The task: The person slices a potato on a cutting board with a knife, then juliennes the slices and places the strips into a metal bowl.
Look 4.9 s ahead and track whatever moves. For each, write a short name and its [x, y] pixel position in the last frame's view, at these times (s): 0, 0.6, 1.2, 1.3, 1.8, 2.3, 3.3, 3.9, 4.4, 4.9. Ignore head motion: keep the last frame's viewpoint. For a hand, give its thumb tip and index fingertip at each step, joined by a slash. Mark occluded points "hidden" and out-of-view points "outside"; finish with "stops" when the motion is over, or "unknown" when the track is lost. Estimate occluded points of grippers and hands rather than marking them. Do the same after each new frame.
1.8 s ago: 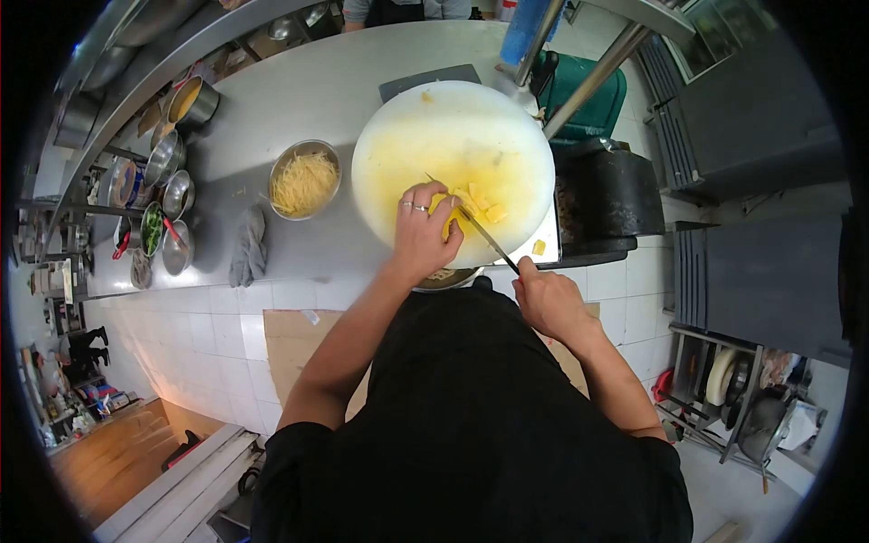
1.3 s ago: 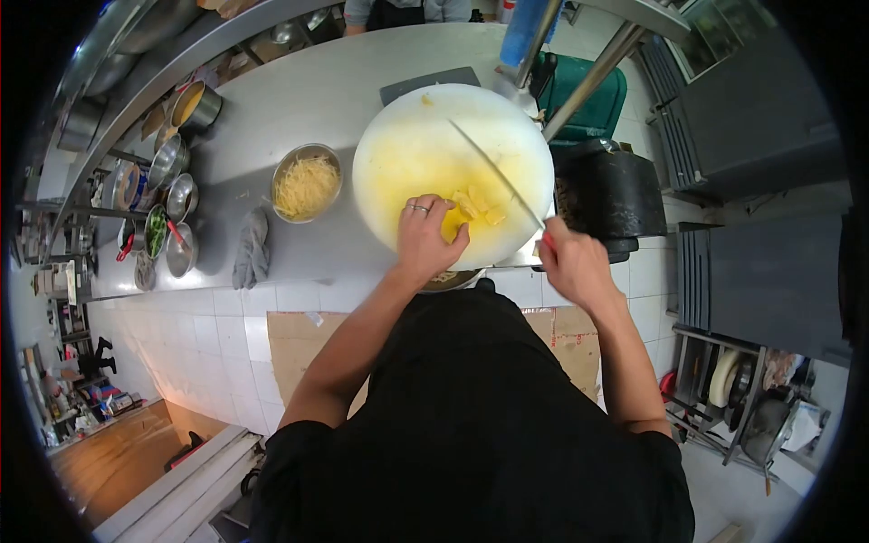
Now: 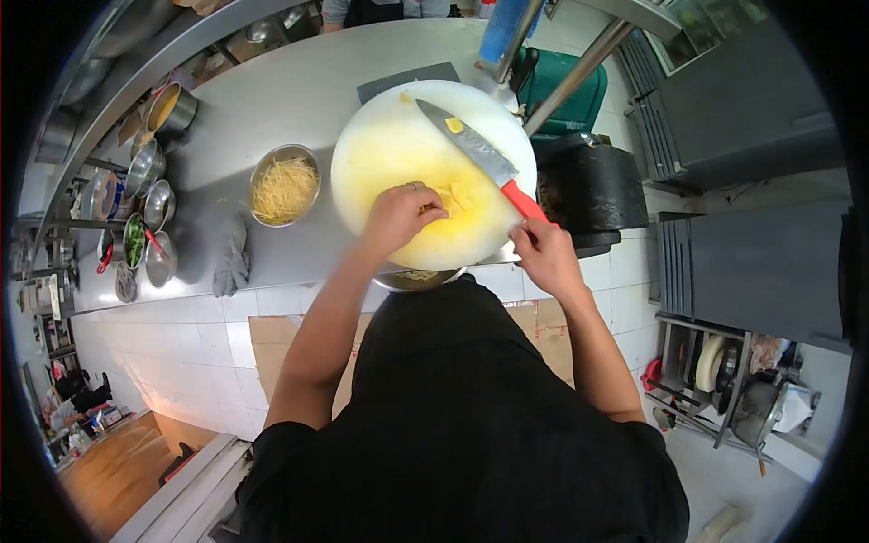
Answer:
red-handled chef's knife: [489, 162] [489, 162] [489, 162] [489, 162] [489, 162] [489, 162] [489, 162] [486, 158] [493, 213] [479, 229]
small loose potato slice: hidden [521, 253] [455, 188] hidden hidden hidden hidden hidden hidden hidden
small loose potato slice: [455, 125] [455, 125] [455, 125] [455, 125] [455, 125] [451, 126] [458, 167] hidden hidden hidden
left hand: [443, 215]/[436, 207] [457, 217]/[441, 177] [449, 217]/[438, 180] [452, 215]/[439, 175] [455, 220]/[440, 176] [442, 218]/[433, 185] [440, 222]/[442, 194] [453, 217]/[443, 177] [446, 227]/[445, 198] [440, 216]/[440, 210]
right hand: [513, 235]/[515, 236] [520, 251]/[529, 249] [461, 194]/[460, 188] [472, 189]/[470, 182] [463, 152]/[468, 142] [453, 144]/[463, 140] [473, 169]/[472, 173] [511, 207]/[517, 176] [516, 263]/[512, 231] [511, 271]/[512, 255]

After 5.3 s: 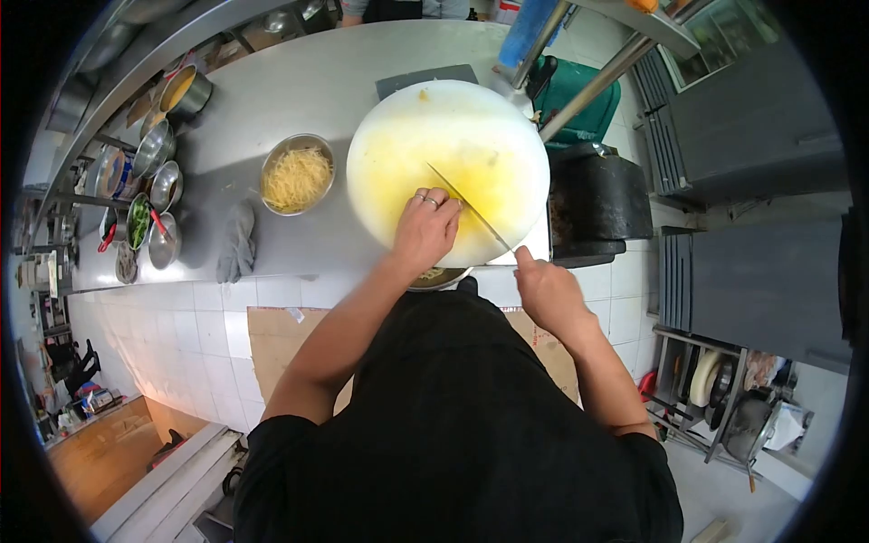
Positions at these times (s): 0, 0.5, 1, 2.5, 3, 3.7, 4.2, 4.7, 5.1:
red-handled chef's knife: [493, 231] [482, 230] [484, 237] [471, 229] [472, 233] [466, 230] [469, 238] [464, 237] [458, 231]
right hand: [531, 279]/[529, 265] [524, 280]/[523, 269] [528, 284]/[529, 273] [514, 278]/[522, 270] [517, 280]/[526, 271] [509, 277]/[517, 269] [515, 279]/[521, 271] [512, 282]/[520, 273] [506, 279]/[513, 267]

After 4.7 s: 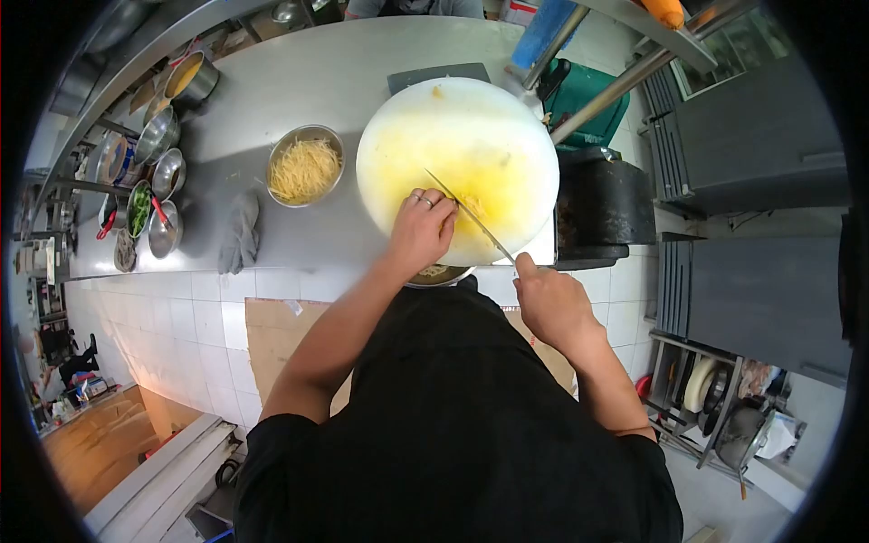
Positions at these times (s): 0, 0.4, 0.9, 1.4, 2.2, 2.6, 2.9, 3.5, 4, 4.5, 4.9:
red-handled chef's knife: [492, 238] [483, 230] [487, 237] [488, 237] [477, 228] [483, 235] [482, 236] [483, 239] [480, 237] [475, 234] [480, 241]
right hand: [520, 282]/[528, 274] [513, 279]/[521, 268] [517, 282]/[525, 273] [518, 282]/[523, 274] [508, 274]/[514, 268] [512, 279]/[517, 268] [522, 284]/[520, 271] stops

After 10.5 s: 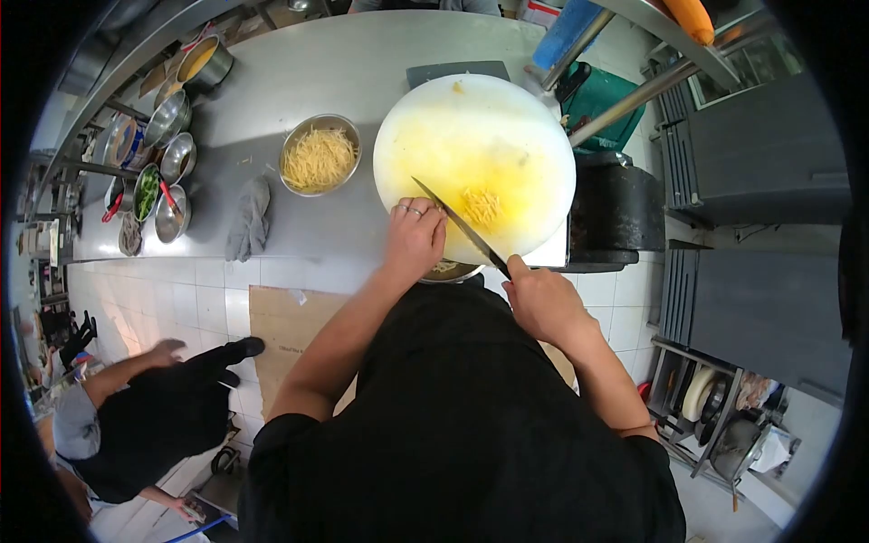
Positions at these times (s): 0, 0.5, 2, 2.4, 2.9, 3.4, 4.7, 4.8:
red-handled chef's knife: [482, 244] [479, 236] [525, 235] [554, 254] [506, 266] [523, 285] [436, 196] [476, 186]
left hand: [441, 221]/[442, 217] [437, 225]/[436, 212] [499, 244]/[448, 188] [366, 223]/[329, 205] [373, 267]/[386, 251] [323, 162]/[329, 152] [291, 121]/[286, 106] [274, 140]/[267, 127]
right hand: [507, 285]/[519, 277] [501, 275]/[511, 268] [541, 272]/[534, 245] [565, 283]/[558, 282] [523, 298]/[517, 294] [533, 308]/[525, 312] [457, 233]/[467, 219] [487, 231]/[498, 210]

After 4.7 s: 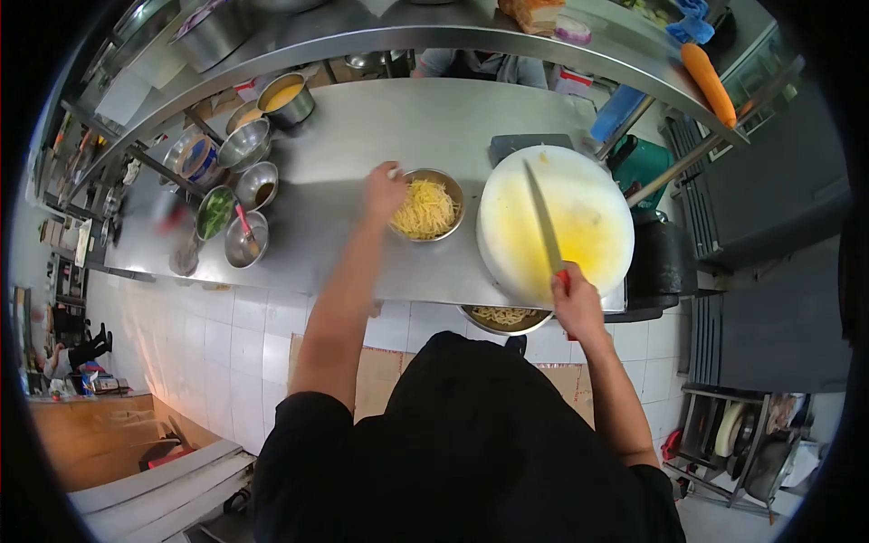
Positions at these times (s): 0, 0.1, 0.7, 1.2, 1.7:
red-handled chef's knife: [551, 244] [579, 238] [646, 267] [677, 292] hidden
metal bowl of potato strips: [426, 206] [426, 206] [416, 202] [685, 344] [720, 380]
left hand: [401, 169]/[391, 154] [373, 185]/[364, 172] [373, 215]/[373, 214] [676, 322]/[678, 320] [728, 356]/[730, 353]
right hand: [556, 279]/[561, 268] [577, 277]/[584, 260] [608, 306]/[621, 287] [711, 393]/[701, 367] [724, 410]/[721, 397]

